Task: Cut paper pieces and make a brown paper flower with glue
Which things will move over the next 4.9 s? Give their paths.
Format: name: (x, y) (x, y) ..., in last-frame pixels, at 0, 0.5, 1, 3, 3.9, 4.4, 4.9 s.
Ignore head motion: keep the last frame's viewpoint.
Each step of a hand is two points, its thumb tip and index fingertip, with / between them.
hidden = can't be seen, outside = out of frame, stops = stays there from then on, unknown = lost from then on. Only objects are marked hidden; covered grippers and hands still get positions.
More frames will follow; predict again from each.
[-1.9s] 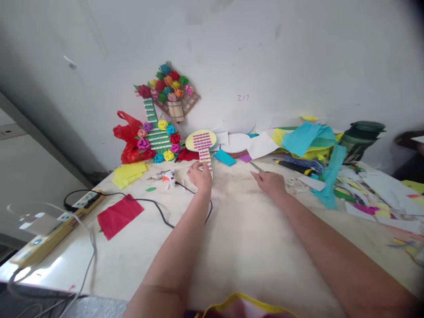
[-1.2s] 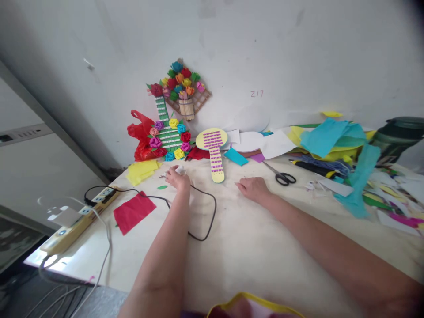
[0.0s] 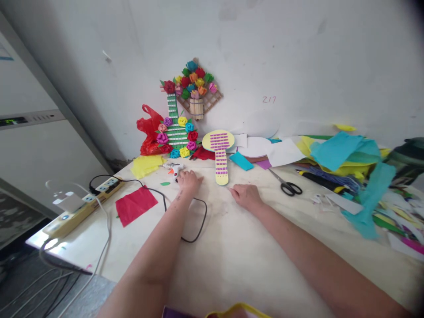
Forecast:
bunch of small white paper sticks: (200, 180) (211, 176) (222, 171) hidden (257, 186) (257, 186) hidden
left hand: (201, 177)/(193, 175) (196, 180)/(198, 176) (218, 173)/(219, 170) unknown
right hand: (231, 189)/(235, 194) (232, 189)/(235, 195) (242, 179)/(244, 188) (266, 167)/(265, 170) (264, 173)/(263, 176) (271, 171)/(271, 163) (254, 173)/(250, 155)

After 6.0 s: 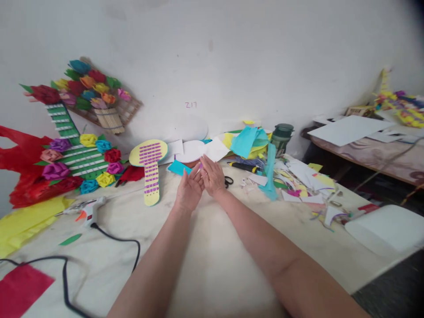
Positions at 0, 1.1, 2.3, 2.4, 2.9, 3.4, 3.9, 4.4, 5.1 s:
brown paper strip: hidden hidden hidden hidden (228, 159) (215, 170) (197, 188) (199, 197) (178, 207)
left hand: (186, 169)/(200, 164) (175, 176)/(188, 169) (185, 177)/(188, 178) (184, 176)/(188, 175) (182, 176)/(190, 173) (186, 176)/(188, 169) (196, 180)/(195, 185) (190, 182)/(198, 182) (176, 192)/(179, 194)
right hand: (203, 171)/(200, 158) (214, 149)/(213, 148) (221, 168)/(219, 168) (225, 167)/(224, 164) (229, 165)/(227, 161) (209, 160)/(208, 163) (197, 167)/(197, 164) (197, 166)/(199, 171) (187, 183)/(187, 188)

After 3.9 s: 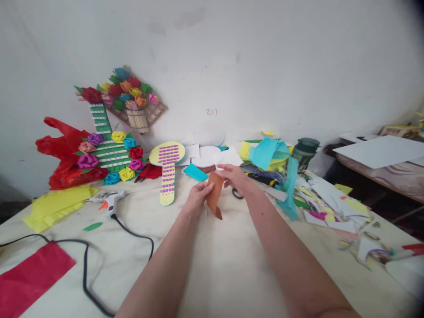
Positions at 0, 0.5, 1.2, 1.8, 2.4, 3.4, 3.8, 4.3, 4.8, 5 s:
brown paper strip: (214, 194) (215, 203) (192, 210) (189, 209) (189, 210) (193, 211) stops
small white paper stick: hidden hidden hidden hidden hidden (191, 185) (188, 194) (191, 193) (194, 192) (196, 192)
left hand: (214, 186)/(212, 191) (209, 187)/(215, 189) (193, 196)/(195, 198) (189, 193)/(191, 191) (189, 192)/(190, 191) (193, 194)/(195, 191) (195, 197)/(196, 195) (190, 194)/(194, 194) (192, 193)/(198, 195) (191, 191)/(198, 195)
right hand: (216, 173)/(215, 170) (216, 172)/(217, 177) (203, 187)/(202, 192) (199, 205)/(197, 205) (200, 204)/(199, 204) (198, 189)/(194, 186) (193, 195)/(190, 194) (198, 192)/(193, 193) (197, 192)/(193, 192) (202, 179)/(198, 185)

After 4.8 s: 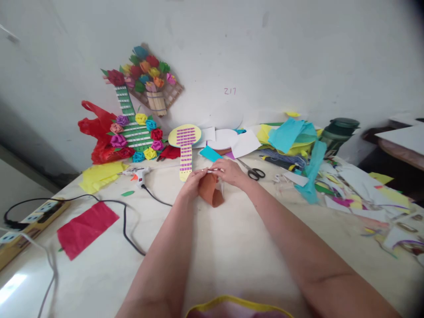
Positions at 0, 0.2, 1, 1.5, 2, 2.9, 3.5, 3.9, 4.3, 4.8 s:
left hand: (209, 170)/(214, 173) (208, 169)/(214, 173) (208, 171)/(208, 171) (208, 170)/(208, 170) (209, 171)/(208, 167) stops
right hand: (213, 170)/(210, 170) (218, 158)/(214, 165) (214, 170)/(215, 170) (213, 166)/(215, 170) stops

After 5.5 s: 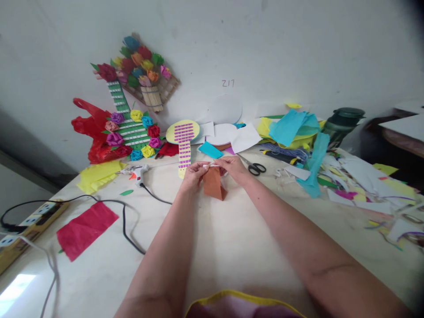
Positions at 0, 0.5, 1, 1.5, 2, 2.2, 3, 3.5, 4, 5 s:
right hand: (215, 160)/(214, 166) (213, 166)/(216, 165) (213, 164)/(218, 171) (213, 167)/(215, 170) (212, 167)/(211, 168) (212, 167)/(211, 168) (213, 169)/(212, 169) (214, 169)/(213, 168) (214, 168)/(213, 167) (215, 161)/(215, 169)

